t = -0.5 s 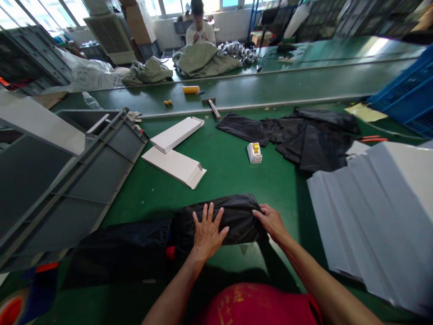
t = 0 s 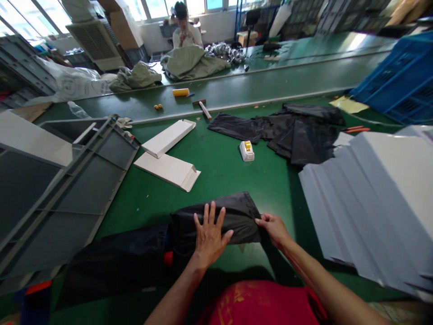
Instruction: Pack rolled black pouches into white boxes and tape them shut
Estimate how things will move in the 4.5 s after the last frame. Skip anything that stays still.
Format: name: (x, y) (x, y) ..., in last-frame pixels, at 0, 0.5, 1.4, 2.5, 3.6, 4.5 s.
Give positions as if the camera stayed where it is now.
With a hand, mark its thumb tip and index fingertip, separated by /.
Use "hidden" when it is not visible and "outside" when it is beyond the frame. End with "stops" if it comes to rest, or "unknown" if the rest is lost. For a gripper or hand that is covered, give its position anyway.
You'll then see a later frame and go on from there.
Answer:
black drawstring pouch: (218, 222) (218, 222) (213, 218) (244, 198) (241, 200) (238, 205)
left hand: (228, 230)/(223, 210) (235, 248)/(230, 219) (232, 239)/(230, 216) (203, 210)/(204, 208) (222, 223)/(220, 205) (209, 228)/(212, 223)
right hand: (255, 219)/(265, 225) (258, 218)/(268, 226) (238, 209)/(237, 194) (226, 178)/(229, 174) (244, 216)/(242, 198) (270, 222)/(264, 219)

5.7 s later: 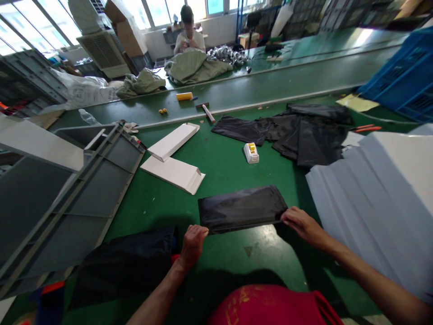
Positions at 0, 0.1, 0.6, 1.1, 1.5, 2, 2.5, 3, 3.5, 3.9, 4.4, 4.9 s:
black drawstring pouch: (242, 209) (241, 209) (240, 207) (240, 207) (242, 205) (243, 206) (252, 207) (262, 224) (263, 226) (262, 225) (260, 224) (252, 215)
long white cardboard box: (173, 172) (173, 172) (173, 172) (173, 172) (173, 172) (173, 172) (174, 174) (185, 192) (190, 192) (189, 190) (187, 190) (183, 191)
long white cardboard box: (174, 141) (174, 141) (174, 141) (174, 141) (174, 141) (174, 141) (174, 141) (175, 154) (181, 152) (183, 152) stops
left hand: (206, 231)/(208, 234) (205, 230)/(208, 232) (205, 225)/(208, 222) (219, 222)/(218, 223) (218, 219)/(218, 223) (214, 211)/(210, 205) (193, 197)/(196, 196) (221, 217)/(221, 215) (226, 222)/(229, 219) (228, 216)/(230, 213) (226, 184)/(225, 186) (221, 184)/(220, 187)
right hand: (284, 220)/(283, 224) (282, 216)/(282, 221) (275, 208)/(280, 213) (275, 206)/(279, 211) (248, 224)/(237, 208) (234, 222)/(219, 205) (230, 211)/(228, 189) (239, 210)/(245, 191) (239, 219)/(242, 200) (239, 219)/(241, 200) (239, 222)/(239, 201) (231, 228)/(222, 203)

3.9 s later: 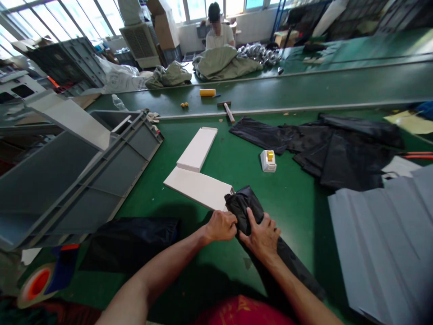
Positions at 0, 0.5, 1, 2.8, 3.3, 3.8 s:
black drawstring pouch: (267, 240) (265, 238) (258, 226) (274, 174) (243, 182) (259, 180)
long white cardboard box: (198, 188) (196, 187) (191, 187) (234, 192) (247, 199) (255, 202)
left hand: (232, 222)/(235, 219) (236, 188)/(234, 190) (231, 188)/(229, 190) unknown
right hand: (243, 227)/(249, 208) (242, 230)/(247, 209) (233, 234)/(228, 207) (254, 178)/(269, 167) (225, 201)/(233, 178) (293, 212)/(315, 181)

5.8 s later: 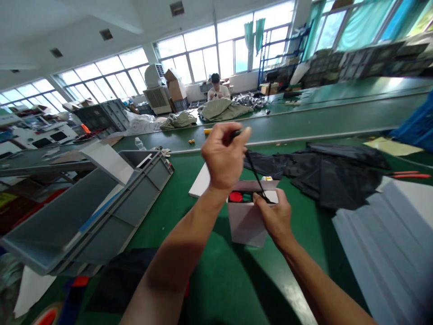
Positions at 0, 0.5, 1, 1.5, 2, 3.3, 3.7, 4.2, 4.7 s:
long white cardboard box: (248, 220) (247, 219) (248, 220) (245, 221) (246, 222) (252, 217) (255, 218) stops
left hand: (239, 129)/(232, 130) (237, 185)/(234, 176) (210, 167)/(204, 164) (212, 182)/(211, 181) (204, 177)/(203, 177) (269, 201)/(267, 195) (277, 198)/(274, 201) (271, 197)/(279, 199) (273, 198)/(283, 199)
right hand: (256, 192)/(264, 191) (255, 191)/(261, 190) (267, 196)/(263, 192) (264, 202)/(261, 196) (261, 215)/(261, 204) (272, 201)/(278, 198) (275, 200)/(278, 198) stops

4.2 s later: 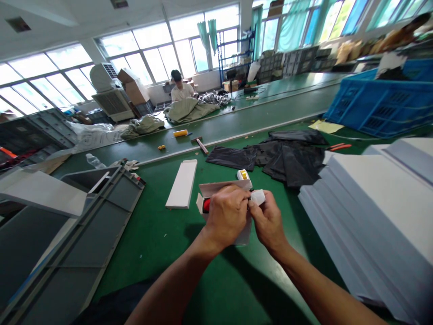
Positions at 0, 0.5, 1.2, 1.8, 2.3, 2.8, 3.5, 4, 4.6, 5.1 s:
long white cardboard box: (234, 223) (235, 223) (236, 224) (236, 224) (235, 225) (235, 224) (226, 221) (229, 217) stops
left hand: (244, 198)/(252, 198) (246, 198)/(256, 197) (251, 201)/(250, 203) (246, 208)/(252, 201) (246, 210)/(255, 204) (244, 211)/(257, 188) (186, 202)/(184, 193) (221, 204)/(217, 191) (214, 194)/(216, 193) (211, 191)/(208, 194)
right hand: (249, 199)/(252, 197) (249, 199)/(252, 197) (251, 202)/(251, 194) (252, 203)/(252, 194) (253, 202)/(253, 195) (265, 198)/(254, 196) (244, 193)/(239, 186) (242, 187)/(238, 181) (244, 193)/(238, 185) (243, 192)/(241, 180)

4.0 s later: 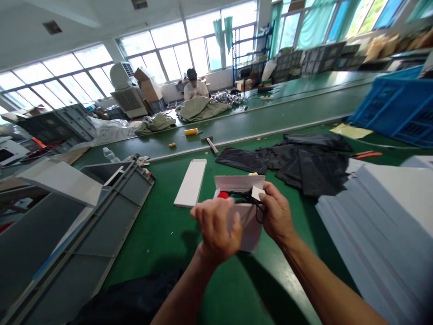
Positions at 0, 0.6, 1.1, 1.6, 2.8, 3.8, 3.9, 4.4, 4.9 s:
long white cardboard box: (242, 223) (243, 226) (244, 225) (242, 223) (236, 220) (232, 217) (233, 217) (232, 213) (237, 208)
left hand: (235, 209)/(232, 196) (227, 197)/(230, 196) (224, 193)/(220, 196) (222, 203)/(214, 189) (218, 196)/(221, 191) (220, 205)/(217, 197) (224, 207)/(217, 199) (225, 200)/(222, 197) (224, 193)/(221, 192)
right hand: (258, 193)/(253, 185) (260, 199)/(253, 189) (259, 198)/(257, 185) (263, 197)/(258, 196) (249, 199)/(250, 194) (242, 202)/(233, 192) (243, 206)/(235, 195) (243, 199)/(237, 192) (251, 199)/(247, 185)

